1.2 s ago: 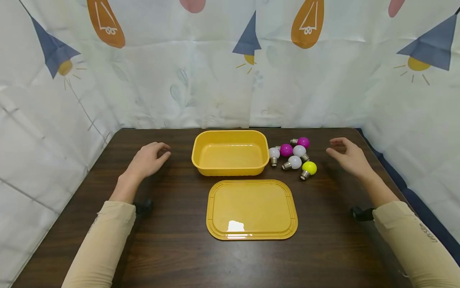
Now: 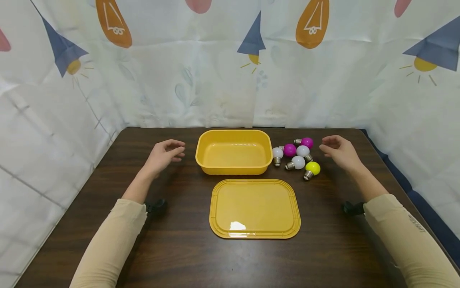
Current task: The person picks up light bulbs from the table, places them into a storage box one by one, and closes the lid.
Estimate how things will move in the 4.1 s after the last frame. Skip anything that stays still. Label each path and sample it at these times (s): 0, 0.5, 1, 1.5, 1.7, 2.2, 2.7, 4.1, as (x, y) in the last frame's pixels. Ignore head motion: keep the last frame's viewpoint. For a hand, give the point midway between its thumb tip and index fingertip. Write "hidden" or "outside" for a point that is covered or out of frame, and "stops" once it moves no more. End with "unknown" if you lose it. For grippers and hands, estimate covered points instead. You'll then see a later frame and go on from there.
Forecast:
left hand: (175, 146) (180, 144) (184, 146) (188, 148) stops
right hand: (317, 143) (317, 141) (315, 138) (312, 138) (310, 138) (305, 140) stops

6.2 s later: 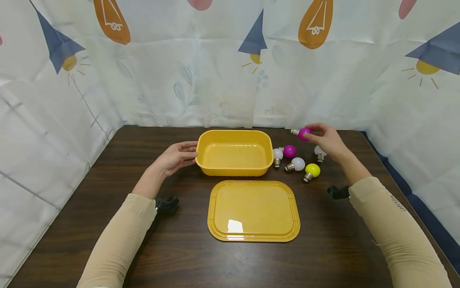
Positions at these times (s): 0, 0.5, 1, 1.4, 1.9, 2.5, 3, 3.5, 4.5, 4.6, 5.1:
magenta light bulb: (303, 134) (294, 135) (289, 137) (285, 137) (280, 135) (272, 137) (263, 138) (259, 137) (248, 140) (247, 140) (243, 139)
right hand: (300, 130) (291, 132) (285, 134) (281, 133) (276, 133) (268, 133) (259, 134) (253, 135) (243, 137) (242, 137) (237, 136)

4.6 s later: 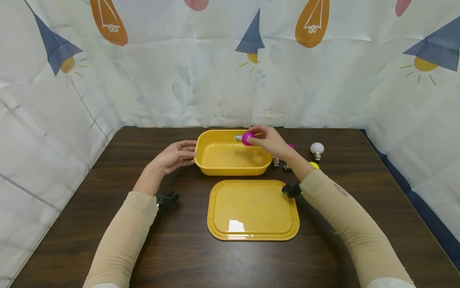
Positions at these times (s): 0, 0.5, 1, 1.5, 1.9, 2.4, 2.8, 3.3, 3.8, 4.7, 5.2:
magenta light bulb: (246, 139) (242, 138) (237, 140) (233, 141) (231, 142) (226, 144) (224, 144) (221, 144) (219, 144) (217, 147) (216, 148)
right hand: (240, 136) (236, 136) (230, 137) (226, 138) (224, 139) (219, 141) (217, 142) (214, 142) (211, 141) (208, 144) (207, 145)

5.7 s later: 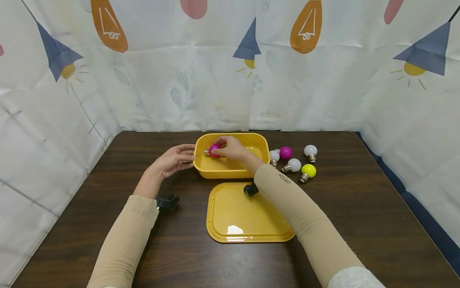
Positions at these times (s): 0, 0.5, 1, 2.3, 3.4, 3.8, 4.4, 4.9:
right hand: (205, 149) (205, 149) (206, 148) (218, 145) (236, 144) (244, 141) (258, 137) (266, 133)

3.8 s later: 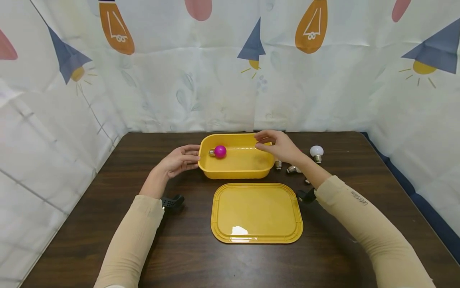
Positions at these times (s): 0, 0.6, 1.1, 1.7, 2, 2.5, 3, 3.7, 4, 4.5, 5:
right hand: (249, 142) (262, 137) (271, 134) (284, 133) (290, 133) (302, 135) (310, 138) (320, 139) (321, 140) (319, 142) (316, 143)

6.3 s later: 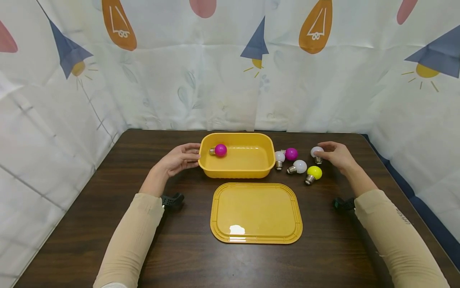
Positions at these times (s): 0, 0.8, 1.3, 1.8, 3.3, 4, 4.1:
white light bulb: (317, 154) (317, 153) (318, 152) (317, 150) (310, 144) (304, 143) (303, 143)
right hand: (312, 148) (311, 148) (312, 147) (311, 146) (303, 139) (297, 138) (296, 138)

